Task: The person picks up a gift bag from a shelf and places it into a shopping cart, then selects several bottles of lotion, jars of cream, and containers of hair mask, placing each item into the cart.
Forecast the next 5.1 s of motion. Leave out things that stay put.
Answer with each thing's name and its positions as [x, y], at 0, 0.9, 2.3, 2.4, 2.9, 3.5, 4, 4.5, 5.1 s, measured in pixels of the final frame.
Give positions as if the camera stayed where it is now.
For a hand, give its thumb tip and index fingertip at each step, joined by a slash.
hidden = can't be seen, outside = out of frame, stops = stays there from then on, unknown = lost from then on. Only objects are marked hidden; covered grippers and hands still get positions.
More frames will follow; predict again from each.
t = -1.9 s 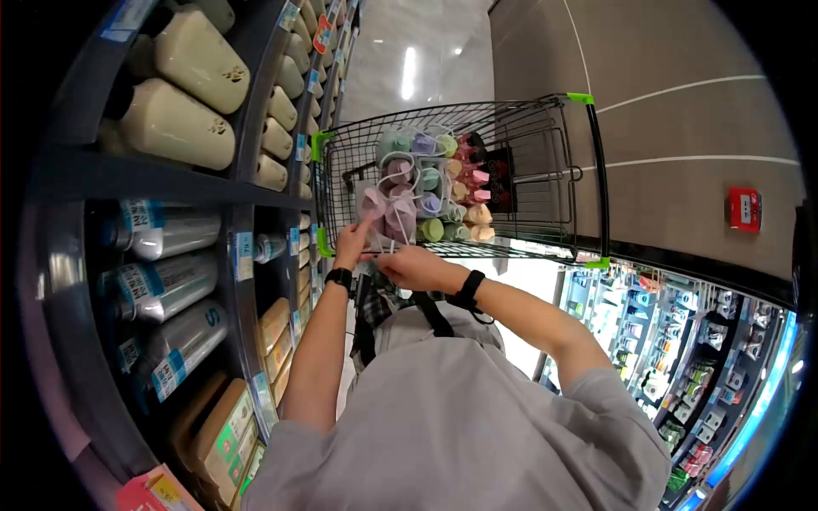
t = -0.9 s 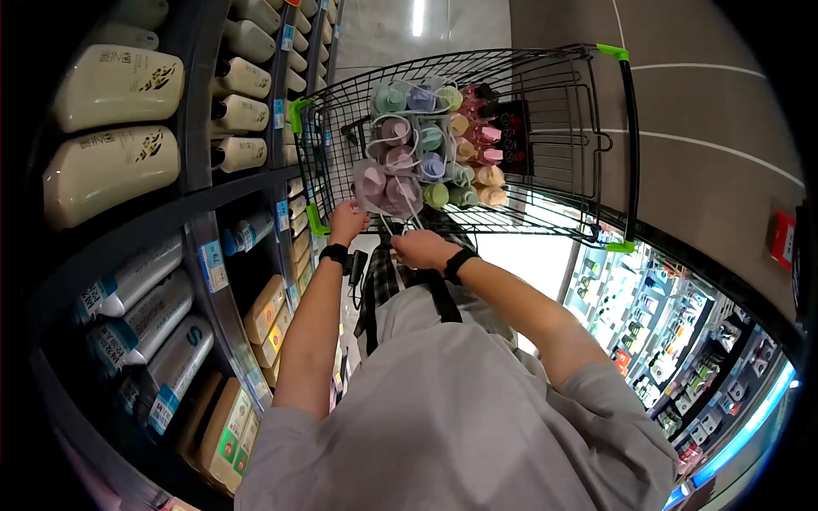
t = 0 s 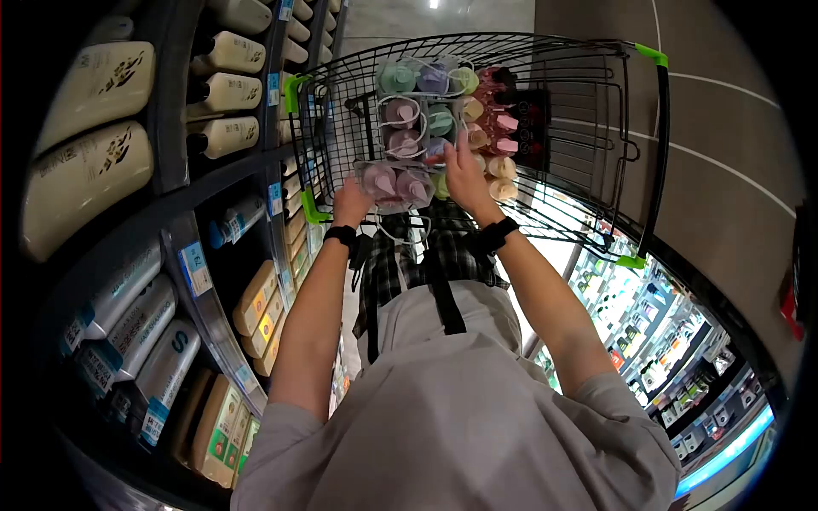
left hand: [371, 192]/[361, 183] [374, 168]/[372, 168] [368, 164]/[366, 166] [365, 159]/[363, 160] [372, 173]/[376, 166] [374, 193]/[380, 177] [365, 199]/[365, 180] [362, 235]/[357, 213] [389, 255]/[375, 225]
right hand: [446, 142]/[454, 126] [390, 180]/[388, 182] [377, 177]/[375, 180] [377, 178]/[376, 181] [386, 190]/[389, 189] [395, 194]/[386, 191] [421, 200]/[418, 191] [449, 203]/[448, 193] [525, 232]/[535, 217]

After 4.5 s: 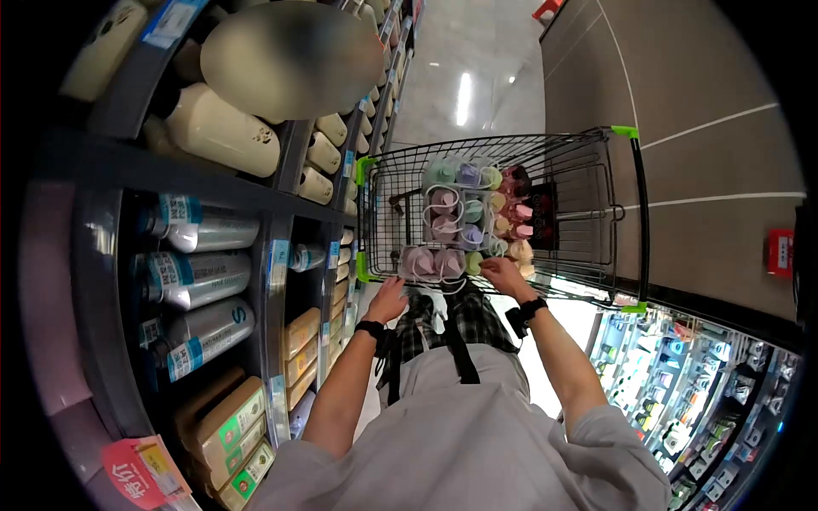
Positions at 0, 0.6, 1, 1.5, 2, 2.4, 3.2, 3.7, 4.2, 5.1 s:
black wire shopping cart with green corners: [498, 215] [507, 220] [513, 221] [511, 209] [501, 196] [500, 181] [511, 141] [519, 120] [514, 113] [478, 97]
left hand: [406, 294]/[403, 276] [426, 316]/[416, 290] [450, 308]/[431, 279] [461, 293]/[430, 264] [455, 282]/[449, 244] [460, 264]/[457, 226] [462, 212]/[462, 180] [477, 184]/[462, 155] [474, 177]/[460, 169] [209, 339]/[186, 320]
right hand: [481, 267]/[479, 261] [542, 297]/[549, 286] [543, 292]/[542, 284] [547, 281]/[545, 278] [551, 273]/[549, 269] [553, 251]/[553, 250] [558, 215]/[553, 214] [563, 180]/[559, 185] [563, 159]/[570, 164] [210, 176]/[201, 161]

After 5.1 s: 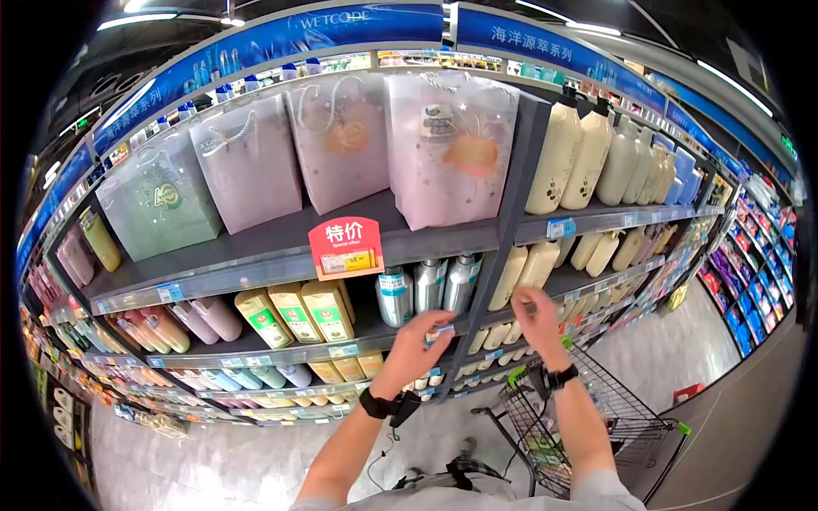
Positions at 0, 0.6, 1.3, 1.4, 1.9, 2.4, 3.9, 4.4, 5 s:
translucent pink gift bag with orange logo: [450, 151] [450, 151] [458, 150] [460, 150] [464, 150] [461, 146] [467, 150] [477, 149] [469, 150]
left hand: [452, 330]/[452, 312] [441, 99]/[409, 54] [450, 121]/[425, 78] [449, 123]/[425, 77] [452, 125]/[424, 81] [450, 133]/[397, 67] [448, 73]/[436, 70] [461, 113]/[456, 67] [474, 162]/[408, 82]
right hand: [515, 298]/[517, 287] [500, 67]/[495, 54] [476, 73]/[465, 70] [469, 65]/[464, 63] [473, 51]/[477, 75] [483, 54]/[476, 39] [477, 28]/[465, 24] [498, 23]/[497, 4] outside

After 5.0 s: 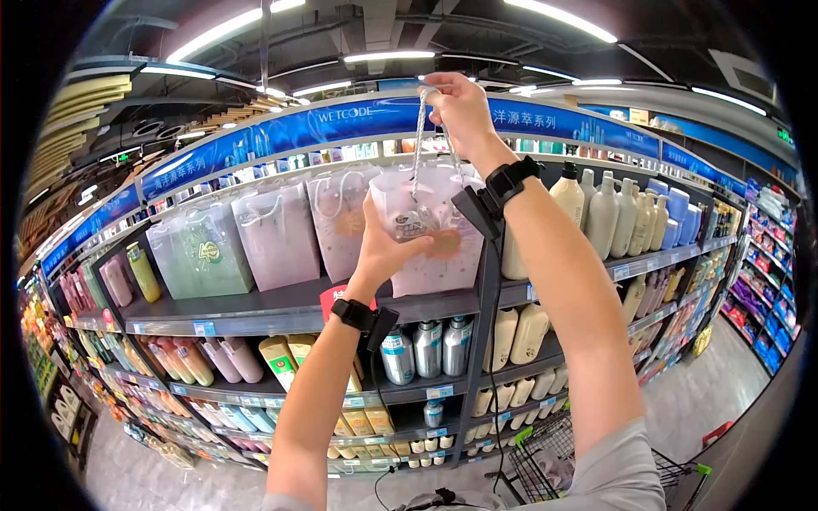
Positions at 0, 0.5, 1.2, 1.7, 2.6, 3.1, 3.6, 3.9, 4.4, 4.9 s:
black wire shopping cart with green corners: [562, 462] [562, 462] [562, 462] [562, 462] [562, 462] [562, 462] [562, 462] [562, 462] [562, 462] [624, 432]
translucent pink gift bag with orange logo: [428, 230] [458, 295] [574, 414] [600, 415] [576, 405] [569, 418] [567, 439] [566, 442] [570, 441] [574, 439]
left hand: [433, 239]/[385, 179] [443, 310]/[392, 227] [573, 421]/[552, 366] [607, 421]/[597, 381] [574, 406]/[576, 384] [565, 428]/[562, 410] [561, 452]/[558, 439] [558, 456]/[558, 442] [557, 449]/[557, 444] [530, 459]/[533, 453]
right hand: [419, 87]/[422, 77] [442, 102]/[432, 89] [627, 343]/[622, 325] [645, 364]/[646, 350] [610, 367]/[607, 359] [597, 383]/[593, 380] [587, 416]/[584, 414] [589, 422]/[587, 422] [585, 431]/[586, 427] [588, 502]/[591, 507]

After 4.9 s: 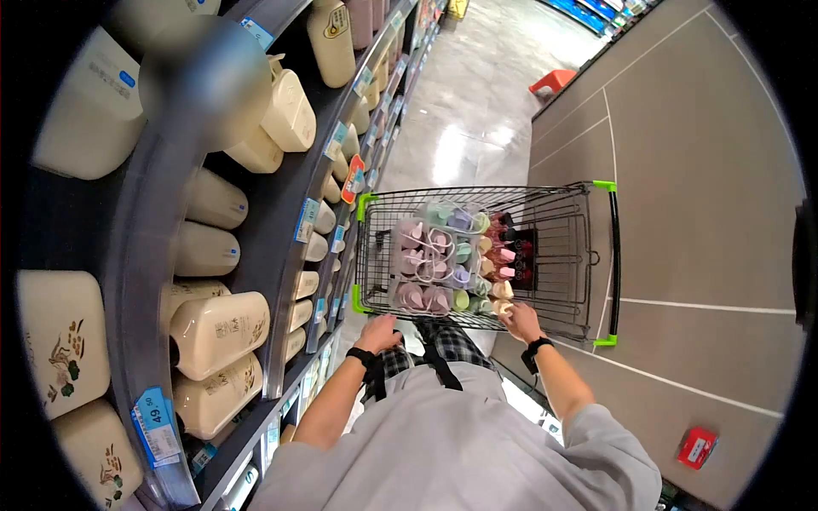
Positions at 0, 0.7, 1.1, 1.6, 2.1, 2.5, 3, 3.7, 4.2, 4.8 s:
black wire shopping cart with green corners: [486, 258] [484, 256] [486, 251] [484, 246] [482, 245] [484, 252] [486, 248] [505, 203] [510, 178] [519, 167]
left hand: [399, 333]/[393, 317] [398, 344]/[396, 311] [407, 335]/[397, 313] [418, 336]/[405, 312] unknown
right hand: [500, 314]/[506, 310] [506, 330]/[510, 318] [508, 323]/[512, 311] [513, 315]/[515, 304] [511, 316]/[514, 306] [505, 323]/[510, 312] [505, 319]/[511, 310] [515, 263]/[518, 260] [516, 224]/[522, 221] [438, 170]/[437, 162]

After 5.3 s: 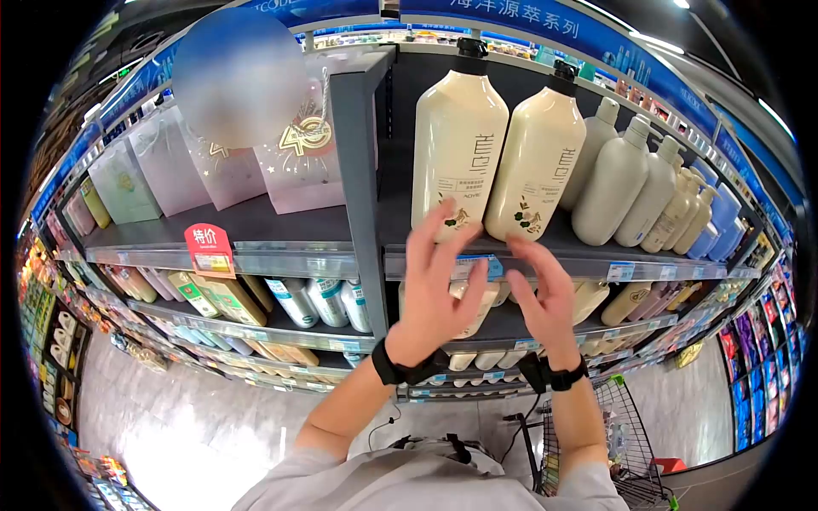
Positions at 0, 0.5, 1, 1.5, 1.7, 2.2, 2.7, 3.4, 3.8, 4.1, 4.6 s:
large cream lotion bottle with black pump: [458, 151] [460, 139] [499, 232] [672, 372] [670, 415] [648, 423] [659, 396] [642, 395] [632, 401] stops
left hand: [478, 260]/[477, 226] [482, 205]/[434, 164] [562, 277]/[545, 235] [668, 398]/[665, 365] [661, 431]/[661, 408] [624, 439]/[635, 415] [630, 395]/[634, 384] [629, 398]/[634, 388] [618, 403]/[624, 395] [611, 405]/[616, 399] [608, 404]/[607, 396]
right hand: [512, 271]/[515, 240] [471, 234]/[490, 189] [580, 290]/[601, 259] [666, 410]/[665, 388] [680, 425]/[678, 410] [652, 428]/[654, 418] [652, 403]/[664, 396] [637, 405]/[648, 392] [628, 407]/[636, 401] [618, 412]/[627, 405] [623, 410]/[627, 407]

